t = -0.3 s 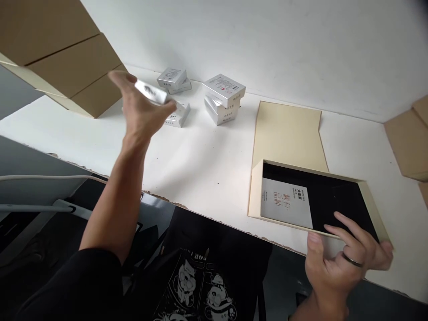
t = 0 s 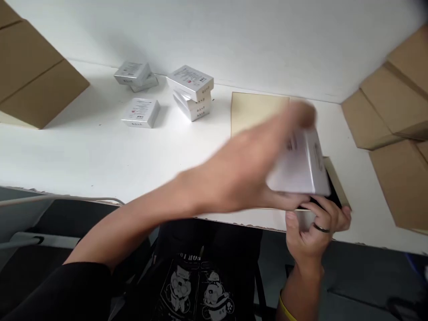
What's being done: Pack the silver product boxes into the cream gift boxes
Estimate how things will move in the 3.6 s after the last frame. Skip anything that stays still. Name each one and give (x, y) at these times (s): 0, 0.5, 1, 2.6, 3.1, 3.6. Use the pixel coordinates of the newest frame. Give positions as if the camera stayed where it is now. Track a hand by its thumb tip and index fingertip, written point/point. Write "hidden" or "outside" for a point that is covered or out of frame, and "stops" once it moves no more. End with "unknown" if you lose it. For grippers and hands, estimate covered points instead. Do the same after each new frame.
cream gift box: (331, 183) (288, 177) (265, 179) stops
silver product box: (299, 162) (291, 182) (301, 192) (274, 194) (274, 194) hidden
silver product box: (140, 112) (140, 112) (140, 112) (141, 106) (146, 137) (289, 197)
left hand: (289, 186)/(300, 134) (272, 203)/(291, 181) (273, 205)/(282, 182) (165, 121)/(134, 87) (141, 166)/(120, 96) (276, 263)/(277, 197)
right hand: (286, 210)/(299, 208) (288, 211)/(332, 211) (304, 213)/(300, 184) (295, 234)/(292, 176) (323, 246)/(326, 185) (358, 273)/(352, 182)

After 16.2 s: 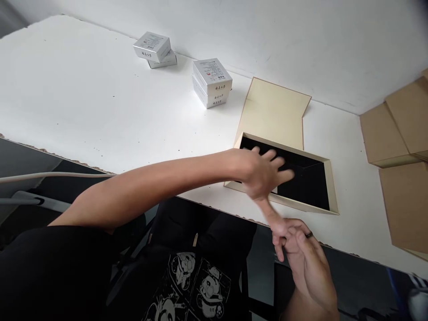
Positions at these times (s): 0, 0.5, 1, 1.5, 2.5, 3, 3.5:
silver product box: (213, 74) (215, 75) (216, 77) (283, 151) (252, 172) stops
silver product box: (212, 91) (212, 91) (212, 91) (212, 91) (212, 91) (267, 118) (317, 147)
left hand: (279, 222)/(283, 187) (256, 99)/(244, 60) (220, 100)/(209, 57) (303, 147)/(273, 141) (233, 107)/(226, 69) (287, 101)/(266, 74) (323, 149)/(279, 155)

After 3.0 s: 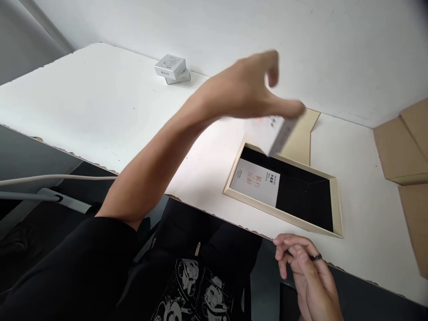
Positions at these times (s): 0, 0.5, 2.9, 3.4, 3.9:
silver product box: (271, 132) (322, 162) hidden (314, 210) hidden
silver product box: (222, 112) (222, 112) hidden (407, 188) (313, 202)
left hand: (291, 117)/(272, 92) (328, 163)/(283, 167) (344, 143)/(359, 166) (283, 171)/(273, 149) (259, 214)/(280, 176)

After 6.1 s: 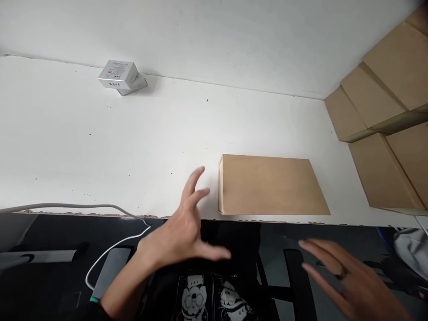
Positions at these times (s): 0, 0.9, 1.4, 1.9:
cream gift box: (271, 185) (246, 264) outside (249, 193)
left hand: (229, 257)/(214, 193) outside/(197, 269) unknown

